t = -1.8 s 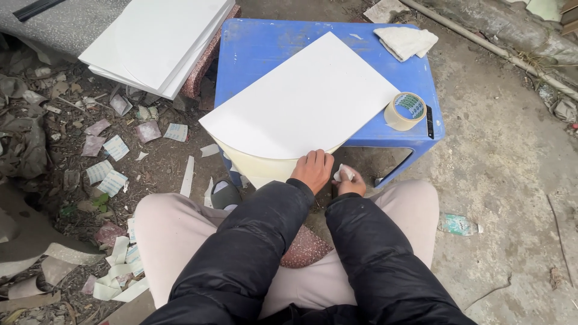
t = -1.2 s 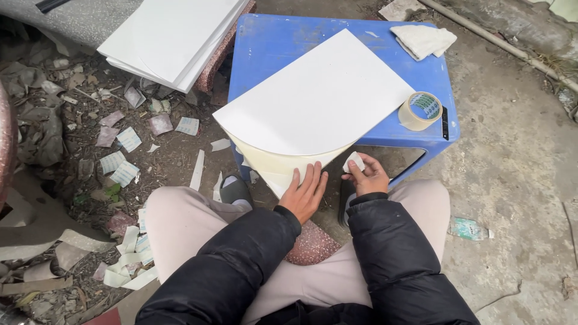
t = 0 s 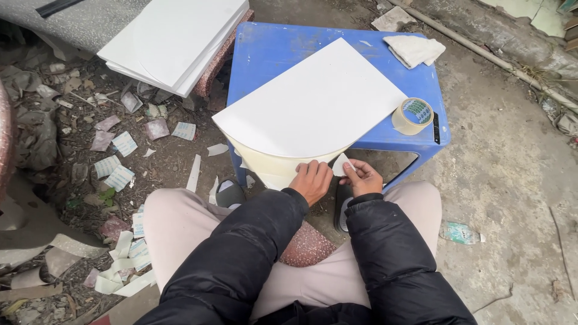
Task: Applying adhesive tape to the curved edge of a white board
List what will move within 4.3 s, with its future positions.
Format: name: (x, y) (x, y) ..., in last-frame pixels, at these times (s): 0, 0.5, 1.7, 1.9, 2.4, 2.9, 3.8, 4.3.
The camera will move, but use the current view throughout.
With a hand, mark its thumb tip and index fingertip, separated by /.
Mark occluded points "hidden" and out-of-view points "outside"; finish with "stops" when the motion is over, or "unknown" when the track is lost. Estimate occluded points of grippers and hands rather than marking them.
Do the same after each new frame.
small torn piece of masking tape: (342, 165) (331, 164) (320, 170) stops
left hand: (329, 174)/(320, 173) (320, 181)/(311, 174) (313, 171)/(304, 165) (310, 172)/(302, 166) (307, 169)/(307, 164) (311, 171)/(312, 165) (325, 177)/(323, 161) (324, 183)/(326, 160)
right hand: (346, 164)/(349, 161) (337, 165)/(341, 159) (327, 168)/(332, 166) (325, 167)/(331, 167) (323, 166)/(332, 167) (322, 166)/(331, 166) (325, 170)/(326, 172) (326, 167)/(324, 170)

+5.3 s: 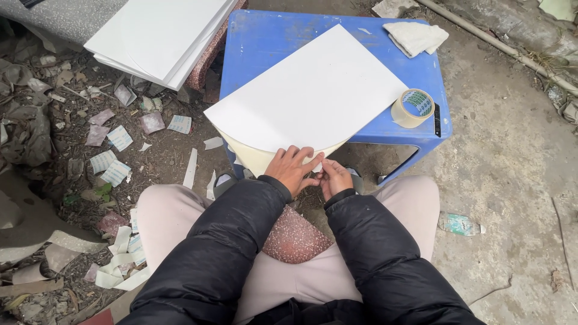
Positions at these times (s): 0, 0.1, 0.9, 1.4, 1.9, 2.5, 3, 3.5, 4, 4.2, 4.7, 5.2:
left hand: (318, 184)/(322, 155) (311, 181)/(319, 156) (298, 176)/(311, 161) (302, 178)/(318, 161) (305, 185)/(321, 161) (315, 174)/(309, 163) (316, 175)/(314, 172) (316, 183)/(313, 179) (318, 171)/(316, 169) (319, 164)/(314, 159) stops
right hand: (323, 162)/(318, 162) (320, 163)/(319, 167) (315, 188)/(317, 186) (331, 166)/(331, 167) (331, 167)/(330, 169) (325, 173)/(322, 166) (324, 183)/(316, 172) (323, 184)/(316, 180) (325, 168)/(325, 165) (327, 156)/(327, 155) (325, 155)/(327, 152) (324, 153)/(327, 150)

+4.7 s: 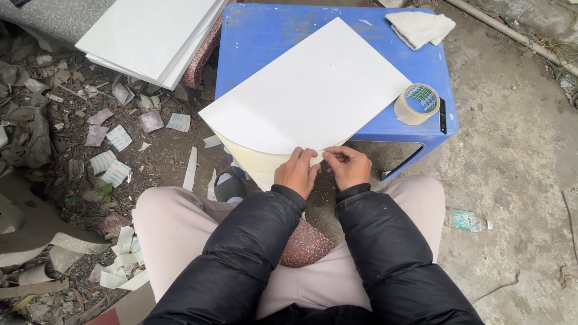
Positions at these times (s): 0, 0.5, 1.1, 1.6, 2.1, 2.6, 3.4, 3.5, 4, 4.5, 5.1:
left hand: (317, 165)/(314, 156) (314, 164)/(312, 154) (312, 171)/(317, 160) (314, 170)/(323, 151) (306, 180)/(308, 155) (302, 188)/(295, 157) (264, 168)/(235, 155) (272, 170)/(244, 157) (252, 161)/(231, 148) (251, 159)/(229, 145) (242, 155)/(221, 147)
right hand: (325, 153)/(327, 149) (323, 151)/(327, 148) (327, 149)/(348, 147) (348, 147)/(346, 151) (329, 152)/(336, 153) (324, 152)/(325, 157) (323, 152)/(324, 157) (323, 152)/(324, 157) (322, 152)/(319, 154) (324, 150)/(320, 150) (308, 157)/(318, 152)

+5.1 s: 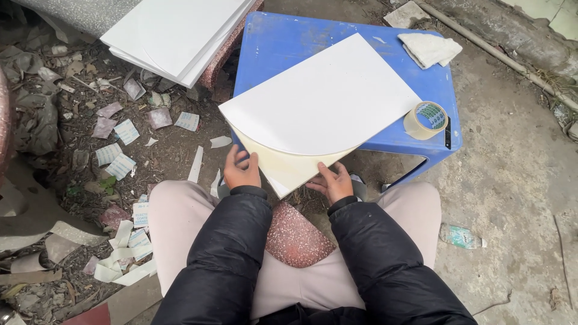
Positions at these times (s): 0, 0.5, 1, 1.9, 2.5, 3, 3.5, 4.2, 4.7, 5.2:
roll of masking tape: (425, 120) (425, 120) (425, 120) (431, 116) (338, 170) (338, 179) (336, 182) (325, 205) (339, 211) (335, 211)
left hand: (256, 156)/(236, 147) (257, 156)/(242, 143) (282, 175)/(270, 170) (282, 164)/(251, 163) (329, 179)/(322, 168) (323, 178)/(322, 170) (322, 180)/(316, 183) (309, 196)/(301, 192) (294, 188)/(288, 189) (303, 198)/(288, 190)
right hand: (320, 163)/(329, 159) (308, 171)/(334, 155) (336, 172)/(349, 161) (420, 134)/(428, 125) (330, 188)/(335, 184) (326, 190)/(332, 189) (325, 189)/(332, 192) (307, 211)/(319, 209) (320, 199)/(332, 207) (321, 202)/(327, 205)

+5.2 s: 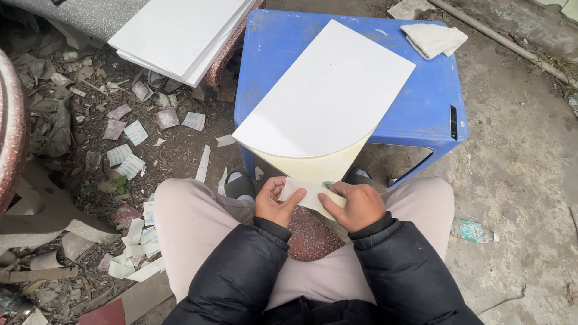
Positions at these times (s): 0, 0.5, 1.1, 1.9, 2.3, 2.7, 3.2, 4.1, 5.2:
roll of masking tape: (336, 201) (335, 199) (336, 192) (393, 154) (414, 106) stops
longer strip of masking tape: (302, 192) (301, 196) (302, 196) (249, 163) (288, 184) (295, 189) (292, 171) stops
left hand: (305, 190)/(290, 183) (310, 192)/(298, 185) (320, 192)/(317, 190) (249, 151)/(249, 151) (294, 184)/(293, 166) (299, 191)/(292, 164) (282, 163)/(274, 163) (277, 160)/(273, 163) (276, 160)/(270, 161)
right hand: (322, 194)/(328, 197) (323, 196)/(330, 197) (321, 192)/(328, 196) (398, 144)/(398, 149) (356, 144)/(364, 129) (304, 182)/(309, 169) (300, 164)/(306, 161) stops

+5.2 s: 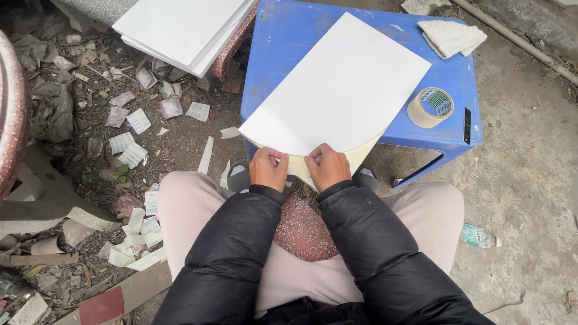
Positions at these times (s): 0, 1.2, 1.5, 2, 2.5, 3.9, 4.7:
roll of masking tape: (431, 107) (431, 107) (431, 107) (431, 107) (431, 107) (431, 107) (367, 145)
left hand: (283, 156)/(276, 157) (283, 155)/(286, 151) (281, 163)/(285, 160) (291, 200)/(303, 167) (286, 207)/(302, 170) (283, 155)/(274, 155) (274, 173)/(290, 145)
right hand: (309, 159)/(313, 160) (292, 173)/(291, 159) (301, 175)/(300, 162) (305, 182)/(313, 161) (303, 193)/(307, 168) (328, 170)/(328, 164) (364, 161)/(371, 149)

